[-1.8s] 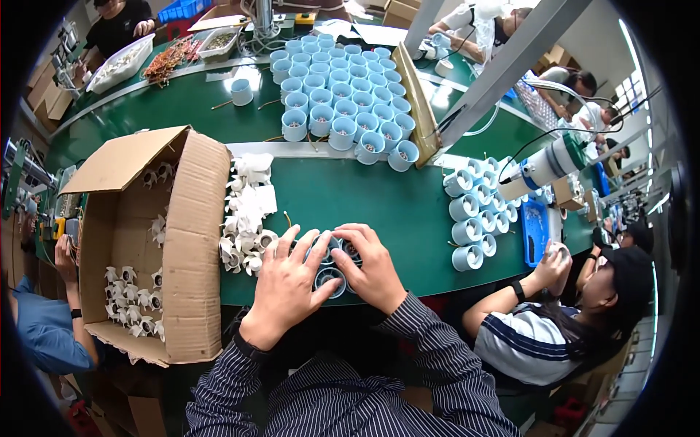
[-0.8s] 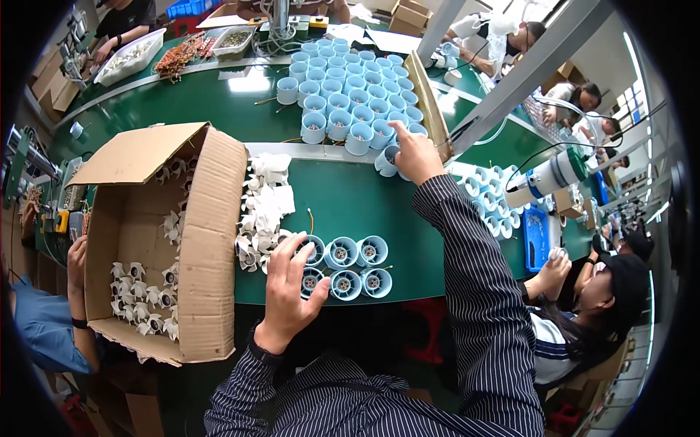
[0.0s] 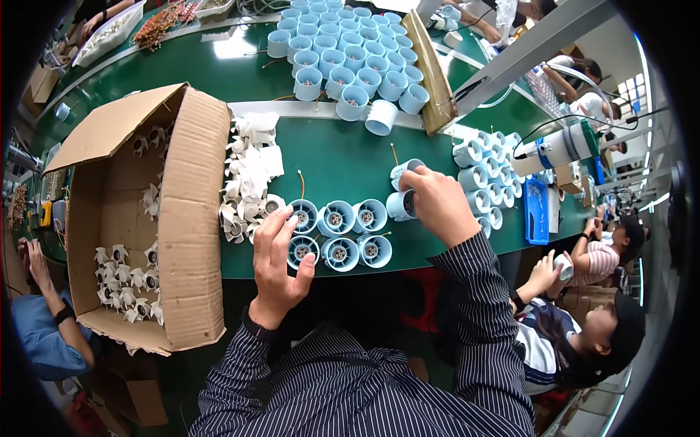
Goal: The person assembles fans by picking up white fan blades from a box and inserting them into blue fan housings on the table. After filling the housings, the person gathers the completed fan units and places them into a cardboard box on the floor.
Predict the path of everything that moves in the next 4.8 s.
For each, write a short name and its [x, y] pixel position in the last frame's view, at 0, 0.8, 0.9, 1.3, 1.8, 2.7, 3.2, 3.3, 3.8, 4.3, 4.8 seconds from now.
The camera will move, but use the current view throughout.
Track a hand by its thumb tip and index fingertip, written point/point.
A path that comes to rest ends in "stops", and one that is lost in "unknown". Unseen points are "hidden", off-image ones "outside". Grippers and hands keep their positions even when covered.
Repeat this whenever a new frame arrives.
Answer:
bunch of three blue fan housings: [409, 193] [419, 233] [419, 233] [419, 233] [419, 233] [406, 236] [406, 243] [415, 243] stops
blue fan housing: [381, 117] [403, 131] [403, 133] [391, 200] [393, 207] [393, 203] [395, 213] stops
bunch of four blue fan housings: [355, 94] [355, 94] [355, 94] [355, 94] [355, 94] [355, 94] [355, 94] [355, 94] [357, 96] [343, 95] [311, 151]
right hand: [418, 195]/[409, 187] [407, 141]/[405, 121] [407, 134]/[402, 114] [393, 200]/[379, 192] [413, 212]/[402, 189] [390, 217]/[395, 187] [393, 226]/[399, 196] [400, 214]/[407, 185] [366, 97]/[363, 78] [361, 98]/[344, 85] [324, 155]/[318, 146]

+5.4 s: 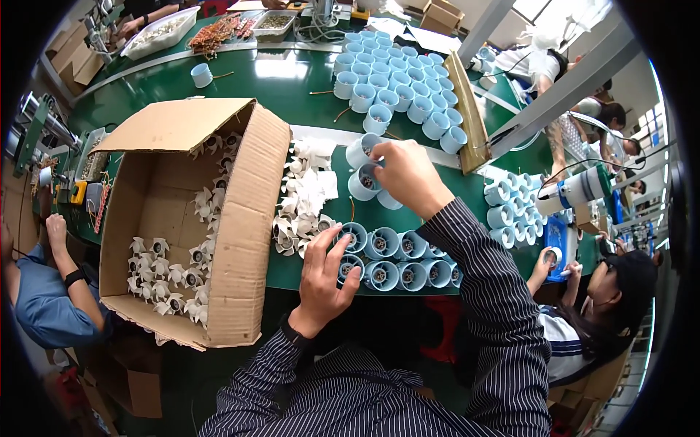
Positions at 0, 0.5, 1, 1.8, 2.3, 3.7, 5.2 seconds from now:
bunch of four blue fan housings: [371, 173] [369, 196] stops
bunch of four blue fan housings: [380, 109] [380, 109] [380, 109] [380, 109] [374, 112] [413, 206] [423, 201]
bunch of blue fan housings: [443, 129] [443, 129] [443, 129] [443, 129] [443, 129] [443, 129] [438, 147]
left hand: [358, 268]/[348, 237] [360, 269]/[349, 237] [355, 200]/[355, 173] [369, 211]/[378, 188] [423, 315]/[435, 303] [361, 250]/[357, 216] [333, 269]/[329, 251]
right hand: [378, 169]/[376, 162] [369, 176]/[378, 167] [378, 200]/[385, 176] [398, 151]/[399, 131] [386, 106]/[374, 88] [397, 179]/[405, 161] [441, 139]/[437, 133]

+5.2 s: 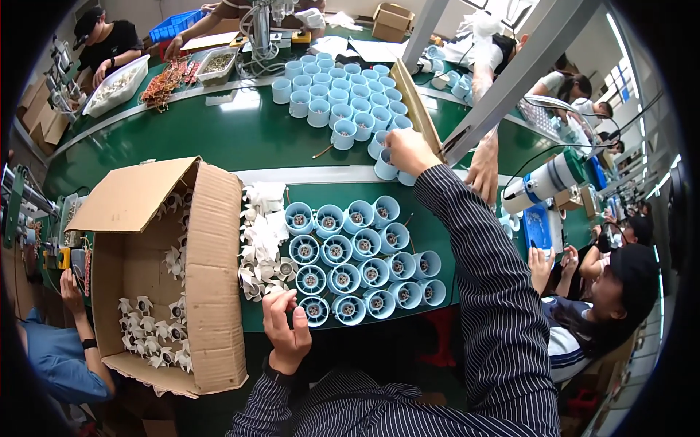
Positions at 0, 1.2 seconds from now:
bunch of blue fan housings: [392, 162] [429, 226]
right hand: [393, 153]/[388, 147] [433, 210]/[431, 201]

